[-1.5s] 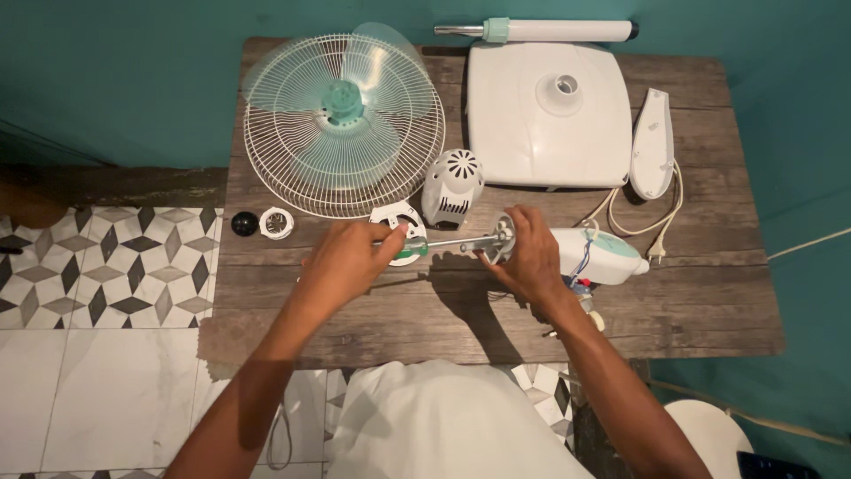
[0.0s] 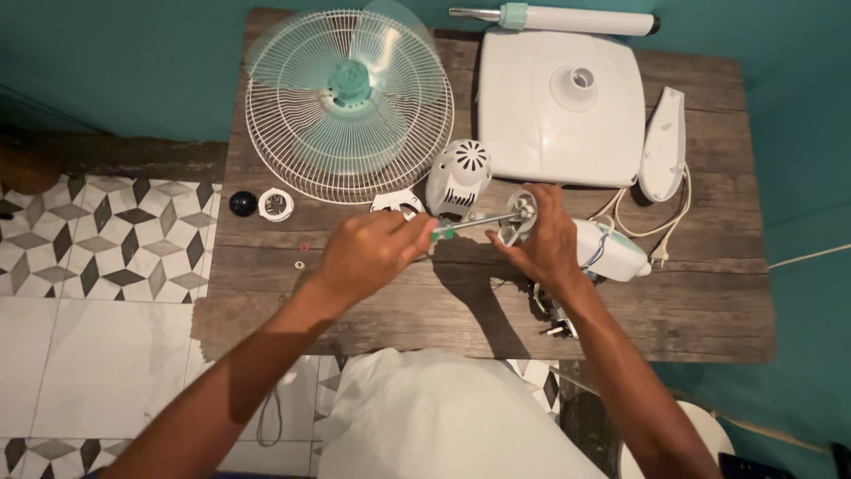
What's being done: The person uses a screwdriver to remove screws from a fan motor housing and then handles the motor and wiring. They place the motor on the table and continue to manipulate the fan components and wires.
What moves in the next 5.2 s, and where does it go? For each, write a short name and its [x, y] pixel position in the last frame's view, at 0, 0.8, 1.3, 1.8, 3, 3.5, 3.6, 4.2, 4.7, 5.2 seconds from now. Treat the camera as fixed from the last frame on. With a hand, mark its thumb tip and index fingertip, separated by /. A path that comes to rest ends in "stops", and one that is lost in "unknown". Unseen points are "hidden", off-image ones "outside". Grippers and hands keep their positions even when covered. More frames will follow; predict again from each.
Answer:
green-handled screwdriver: [452, 229] [389, 300] [406, 302] [385, 304] stops
white fan neck and switch housing: [585, 242] [617, 244] [637, 265] [623, 264] [601, 229] stops
small white washer: [299, 265] [299, 265] [299, 265] [299, 265] [299, 265] [303, 305] [311, 318] [297, 315] [305, 308] [302, 303]
left hand: [436, 232]/[422, 223] [387, 312]/[378, 303] [414, 310]/[403, 280] [534, 268]/[526, 258] [332, 297]/[305, 297] [309, 296]/[307, 295] [313, 318]/[312, 315] [297, 318]/[298, 312] [303, 307]/[306, 301] [301, 305]/[304, 301]
right hand: [488, 235]/[526, 185] [541, 269]/[562, 192] [567, 289]/[603, 217] [547, 293]/[560, 225] [486, 360]/[481, 348] [341, 277]/[334, 260] [318, 266]/[306, 252] [310, 262]/[308, 251] [317, 260]/[318, 249] [321, 268]/[320, 261]

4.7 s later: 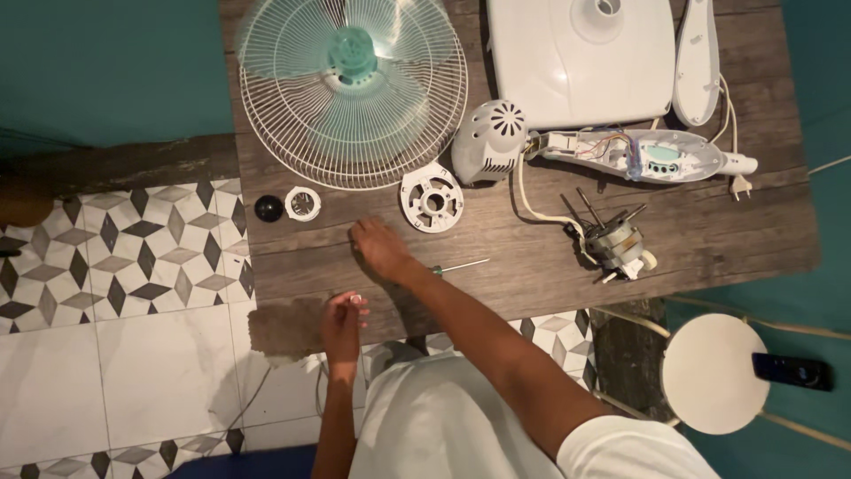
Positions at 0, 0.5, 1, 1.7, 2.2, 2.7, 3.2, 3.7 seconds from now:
small white washer: [356, 298] [354, 293] [354, 294] [354, 291] [401, 283] [544, 264] [670, 219] hidden
small red washer: hidden hidden hidden [386, 247] [450, 272] [568, 296] [678, 281] [696, 258]
left hand: [354, 298]/[354, 291] [352, 296]/[352, 290] [353, 297]/[351, 291] [351, 292]/[351, 286] [402, 288]/[401, 279] [551, 272]/[546, 268] [681, 225]/[683, 220] [648, 240]/[656, 218]
right hand: [357, 247]/[356, 235] [365, 255]/[364, 248] [371, 266]/[362, 243] [387, 259]/[384, 246] [459, 273]/[450, 274] [580, 303]/[566, 298] [692, 288]/[680, 282] [711, 264]/[696, 258]

